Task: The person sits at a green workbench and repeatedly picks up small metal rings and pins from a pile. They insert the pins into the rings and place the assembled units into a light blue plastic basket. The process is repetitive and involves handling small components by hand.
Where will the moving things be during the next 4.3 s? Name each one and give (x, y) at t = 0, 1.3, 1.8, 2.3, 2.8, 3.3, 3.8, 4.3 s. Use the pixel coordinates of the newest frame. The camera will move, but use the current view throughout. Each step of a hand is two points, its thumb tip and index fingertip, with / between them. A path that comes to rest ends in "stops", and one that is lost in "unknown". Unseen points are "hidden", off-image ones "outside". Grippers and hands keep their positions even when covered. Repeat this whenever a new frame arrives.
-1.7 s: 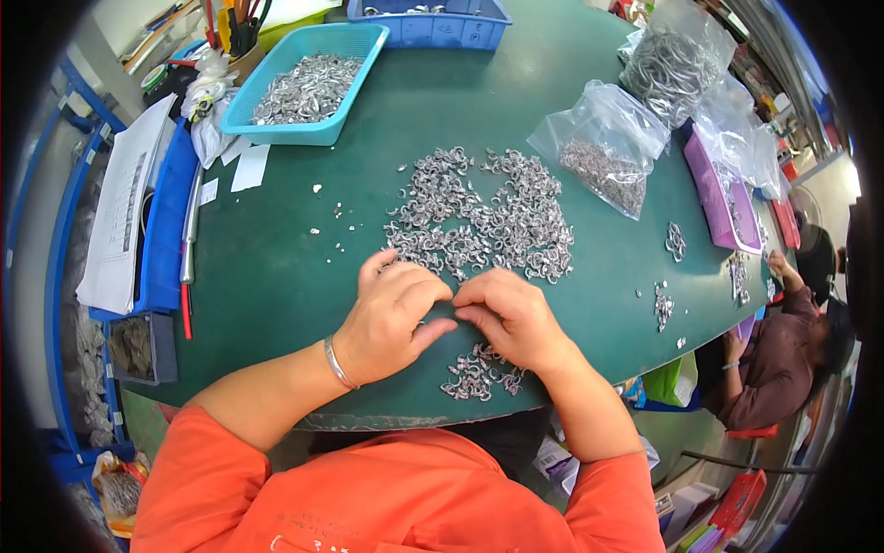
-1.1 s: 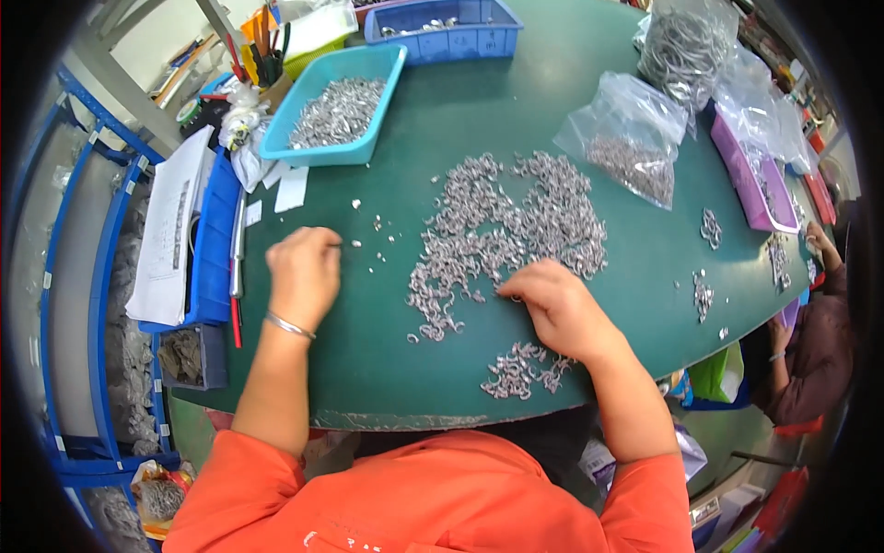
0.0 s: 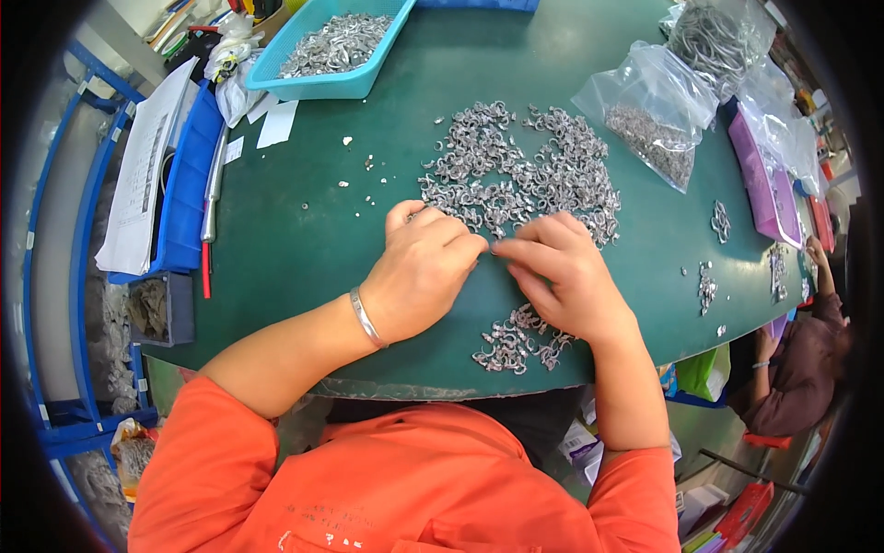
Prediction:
silver hinged ring: hidden (484, 279) (493, 280) (501, 271) (509, 270) (507, 268) (505, 264) hidden
left hand: (465, 262)/(480, 250) (470, 272)/(477, 266) (475, 281)/(482, 277) (482, 277)/(484, 272) (488, 275)/(487, 272) (487, 270)/(482, 269) (487, 269)/(484, 265) (468, 318)/(468, 318)
right hand: (516, 268)/(503, 251) (535, 267)/(527, 261) (519, 281)/(526, 271) (513, 274)/(510, 258) (521, 264)/(506, 250) (518, 271)/(502, 256) (521, 264)/(515, 256) (545, 276)/(546, 274)

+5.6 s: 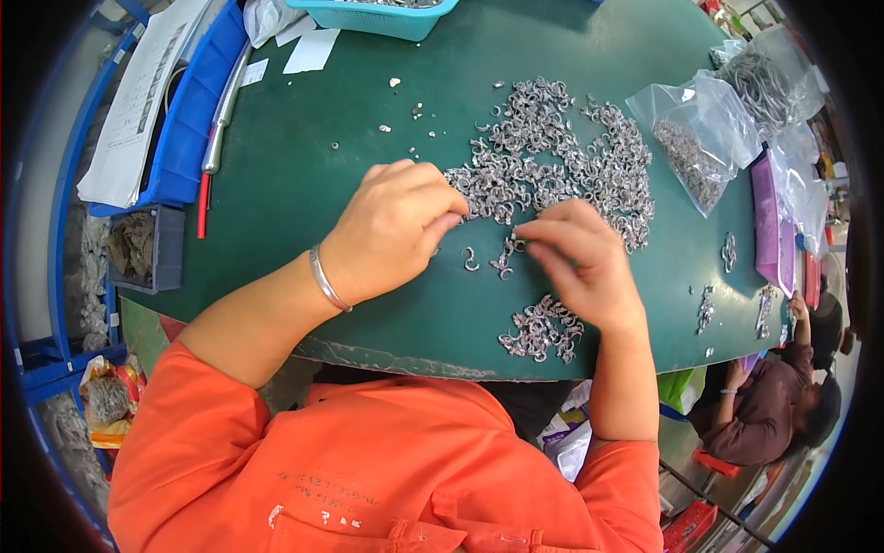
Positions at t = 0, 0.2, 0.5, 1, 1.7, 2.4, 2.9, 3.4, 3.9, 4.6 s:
small silver clasp: hidden (496, 261) (496, 261) (496, 261) (496, 261) (550, 263) hidden hidden hidden hidden
left hand: (448, 218)/(456, 212) (432, 201)/(437, 194) (431, 202)/(438, 195) (429, 203)/(435, 196) (432, 201)/(436, 196) (434, 202)/(440, 196) (434, 200)/(440, 194) (431, 259)/(431, 248) (446, 218)/(453, 209) (439, 211)/(450, 206)
right hand: (537, 250)/(526, 233) (539, 252)/(542, 243) (544, 259)/(542, 246) (569, 249)/(562, 235) (544, 263)/(539, 252) (563, 270)/(561, 264) (524, 287)/(522, 278) (510, 283)/(509, 272) (517, 255)/(485, 229) (545, 244)/(520, 223)

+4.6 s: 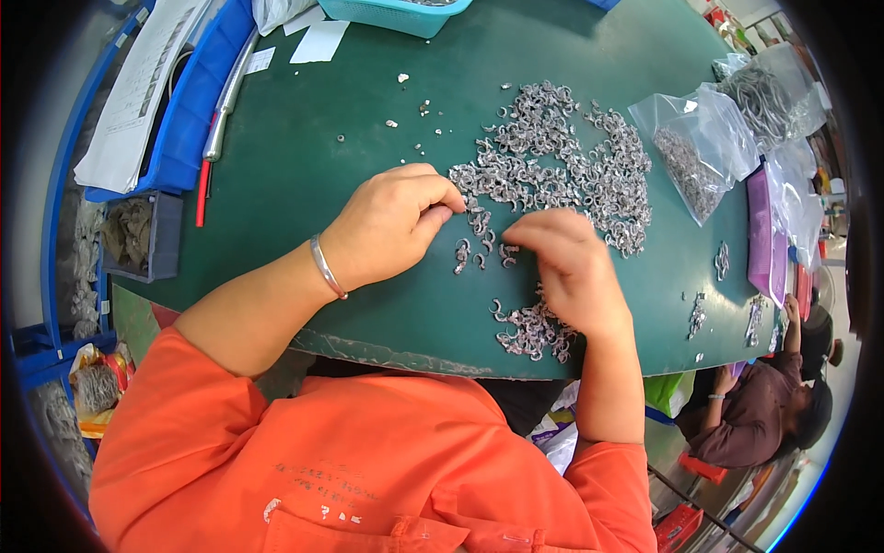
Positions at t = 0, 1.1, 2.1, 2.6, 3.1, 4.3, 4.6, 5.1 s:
curved metal piece: hidden hidden (382, 235) (397, 247) hidden hidden hidden hidden
short silver metal piece: hidden hidden hidden hidden hidden hidden (481, 204) (451, 334)
left hand: (444, 210)/(456, 205) (492, 281)/(503, 255) (381, 111)/(385, 103) (388, 255)/(395, 236) (415, 31)/(417, 26) (471, 260)/(475, 251) (472, 209)/(481, 204) (447, 287)/(452, 278)
right hand: (547, 247)/(524, 226) (506, 265)/(513, 257) (554, 258)/(555, 247) (528, 255)/(524, 241) (518, 260)/(511, 243) (527, 251)/(533, 247) (511, 265)/(506, 248) (487, 266)/(483, 254)

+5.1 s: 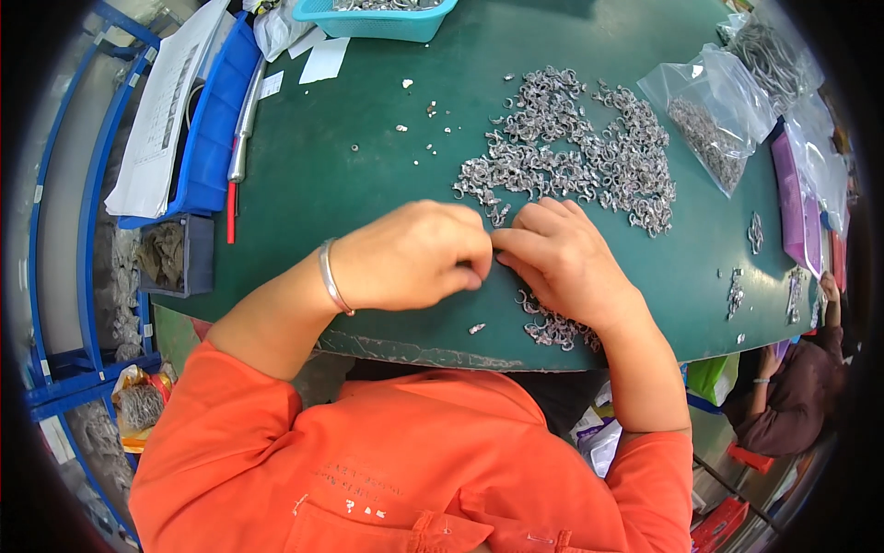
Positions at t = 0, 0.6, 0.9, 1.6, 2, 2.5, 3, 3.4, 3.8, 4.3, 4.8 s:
silver hinged ring: hidden (510, 249) (534, 238) (524, 240) (530, 243) (553, 240) hidden hidden hidden hidden hidden
left hand: (470, 282)/(473, 272) (476, 257)/(477, 251) (487, 275)/(488, 263) (512, 246)/(516, 232) (516, 250)/(518, 235) (473, 266)/(481, 256) (484, 233)/(494, 220) (471, 212)/(482, 204) (491, 256)/(499, 242) (498, 307)/(513, 297) (471, 220)/(480, 211)
right hand: (510, 258)/(504, 246) (520, 256)/(524, 243) (551, 238)/(550, 227) (536, 249)/(538, 236) (531, 254)/(538, 230) (574, 236)/(572, 220) (554, 254)/(529, 236) (546, 242)/(531, 222) (541, 237)/(542, 226) (556, 277)/(551, 265) (532, 238)/(528, 226)

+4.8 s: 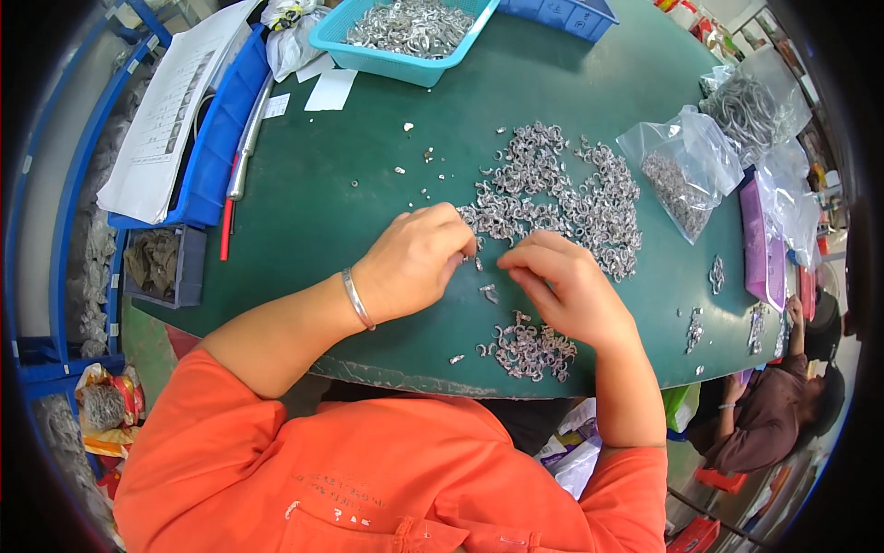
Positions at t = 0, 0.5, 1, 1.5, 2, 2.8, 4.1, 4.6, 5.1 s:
left hand: (455, 260)/(465, 253) (449, 259)/(453, 253) (457, 263)/(464, 255) (460, 289)/(465, 273) (459, 290)/(469, 280) (447, 245)/(451, 234) (470, 265)/(478, 255) (475, 265)/(483, 256) (483, 274)/(491, 253)
right hand: (510, 281)/(507, 269) (510, 275)/(510, 269) (491, 283)/(489, 273) (512, 262)/(502, 249) (524, 274)/(521, 267) (530, 292)/(515, 280) (527, 271)/(522, 260) (520, 263)/(518, 252) (518, 268)/(519, 260)

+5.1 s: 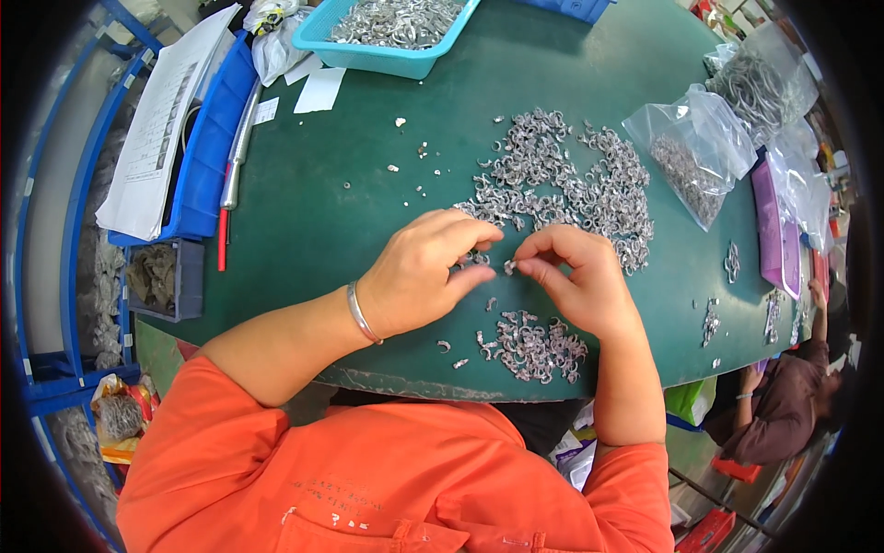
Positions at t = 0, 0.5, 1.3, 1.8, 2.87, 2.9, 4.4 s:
left hand: (486, 272)/(493, 250) (489, 271)/(493, 257) (461, 271)/(467, 255) (462, 263)/(465, 254) (463, 248)/(474, 241) (462, 247)/(474, 240) (484, 261)/(485, 251)

